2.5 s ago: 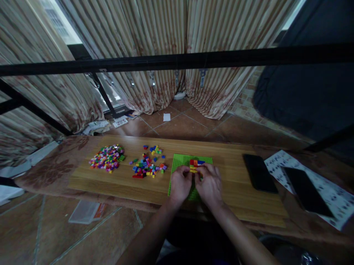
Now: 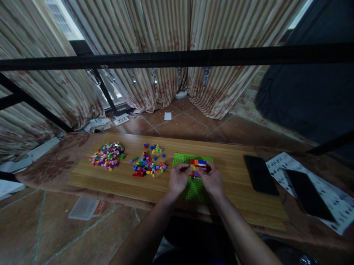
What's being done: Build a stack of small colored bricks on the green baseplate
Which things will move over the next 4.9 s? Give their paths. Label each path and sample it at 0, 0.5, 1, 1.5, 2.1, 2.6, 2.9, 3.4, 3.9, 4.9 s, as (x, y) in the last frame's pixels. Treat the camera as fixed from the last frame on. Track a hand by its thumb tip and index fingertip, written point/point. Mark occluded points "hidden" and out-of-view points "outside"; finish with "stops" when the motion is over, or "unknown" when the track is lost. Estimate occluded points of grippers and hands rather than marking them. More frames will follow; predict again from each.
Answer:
long red brick: (138, 175) (138, 175) (138, 175) (138, 175) (141, 179) (150, 182) (134, 177) stops
small lime green brick: hidden hidden hidden hidden hidden hidden hidden hidden (154, 154) (147, 190)
right hand: (198, 167)/(203, 161) (199, 166)/(203, 162) (207, 176)/(208, 169) (199, 175)/(208, 164) (203, 180)/(207, 171) (204, 189)/(203, 183) (172, 188)/(169, 183) (157, 162)/(155, 158) (155, 159)/(155, 156) (147, 193)/(148, 187)

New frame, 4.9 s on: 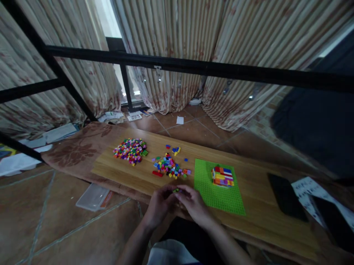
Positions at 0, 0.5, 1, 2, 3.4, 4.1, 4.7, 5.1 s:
small lime green brick: (176, 191) (175, 189) (172, 185) (174, 186) (172, 186) (182, 178) hidden hidden
small purple brick: (185, 171) (185, 171) (185, 171) (185, 171) (185, 171) (185, 171) (187, 170) (196, 176)
left hand: (179, 193)/(180, 191) (179, 191)/(177, 190) (175, 189)/(174, 183) (176, 189)/(177, 185) (176, 188)/(176, 183) (169, 183)/(169, 177) (168, 183)/(171, 177) (182, 182)/(180, 176)
right hand: (177, 194)/(175, 188) (178, 187)/(176, 189) (181, 182)/(178, 175) (176, 186)/(175, 183) (178, 182)/(175, 181) (184, 178)/(182, 178) (187, 172)/(183, 170) (193, 178)/(189, 172)

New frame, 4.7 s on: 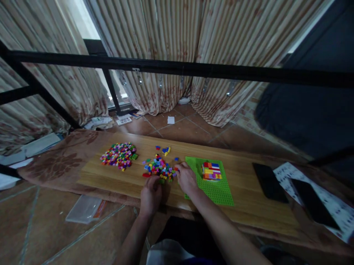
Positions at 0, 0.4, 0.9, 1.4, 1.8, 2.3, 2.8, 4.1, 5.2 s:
small purple brick: (176, 169) (184, 175) (207, 186) (216, 189) (214, 177) (209, 175) (209, 175) (213, 174) hidden
small orange brick: (180, 173) (180, 174) (197, 183) hidden hidden hidden hidden (199, 177) (198, 176)
left hand: (159, 185)/(161, 179) (171, 182)/(169, 176) (200, 183)/(198, 180) (218, 189)/(215, 195) (212, 177)/(211, 185) (206, 173)/(206, 176) (205, 172)/(206, 174) (199, 169)/(203, 175) (203, 173)/(201, 170)
right hand: (178, 172)/(173, 169) (182, 177)/(177, 172) (204, 189)/(201, 182) (214, 193)/(212, 189) (215, 181)/(211, 177) (213, 178)/(209, 172) (212, 177)/(209, 174) (222, 186)/(217, 181) (214, 177)/(211, 171)

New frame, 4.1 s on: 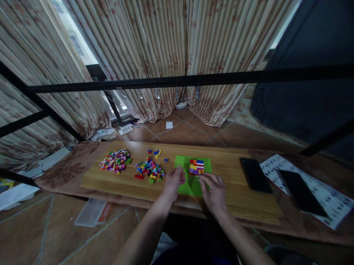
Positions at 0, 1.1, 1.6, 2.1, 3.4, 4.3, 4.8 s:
green baseplate with brick stack: (193, 175) (193, 175) (193, 175) (193, 175) (194, 182) (195, 179) (201, 184)
left hand: (181, 168)/(186, 173) (187, 172)/(186, 169) (196, 171)/(192, 166) (197, 171)/(192, 166) (164, 196)/(167, 188) (163, 193)/(166, 188) (163, 192)/(167, 185)
right hand: (201, 182)/(197, 178) (197, 174)/(194, 170) (199, 175)/(196, 168) (199, 176)/(196, 170) (185, 159)/(189, 157) (195, 172)/(199, 158) unknown

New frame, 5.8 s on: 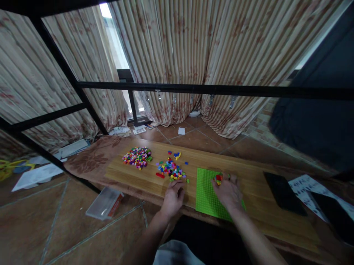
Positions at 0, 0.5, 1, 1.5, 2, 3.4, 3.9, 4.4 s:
long red brick: (160, 175) (161, 177) (160, 175) (204, 206) (232, 198) (231, 187) stops
left hand: (183, 192)/(187, 187) (159, 182)/(163, 177) (159, 178)/(159, 179) (201, 204)/(203, 212) (226, 196)/(226, 202) (223, 187)/(222, 188) stops
right hand: (215, 180)/(224, 174) (181, 182)/(176, 175) (186, 197)/(180, 191) (205, 209)/(197, 203) (238, 203)/(233, 198) (235, 193)/(231, 187) stops

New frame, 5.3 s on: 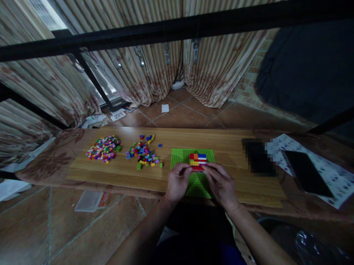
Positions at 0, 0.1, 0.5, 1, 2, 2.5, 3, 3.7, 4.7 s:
green baseplate with brick stack: (193, 172) (193, 172) (193, 172) (193, 172) (197, 173) (204, 171) (201, 172) (209, 177) (197, 172)
long red brick: (197, 169) (197, 168) (197, 169) (202, 159) stops
left hand: (191, 170)/(192, 169) (191, 169)/(192, 169) (192, 168)/(193, 169) (186, 165)/(188, 167) (190, 199)/(192, 182) (197, 194)/(204, 189) (176, 175)/(180, 164) (194, 191)/(189, 183) (177, 181)/(176, 174)
right hand: (206, 173)/(201, 167) (206, 172)/(201, 167) (206, 172)/(201, 166) (218, 171)/(213, 164) (217, 176)/(213, 174) (206, 149)/(202, 150) (203, 142)/(201, 142) (203, 162)/(200, 162) (195, 156)/(194, 156)

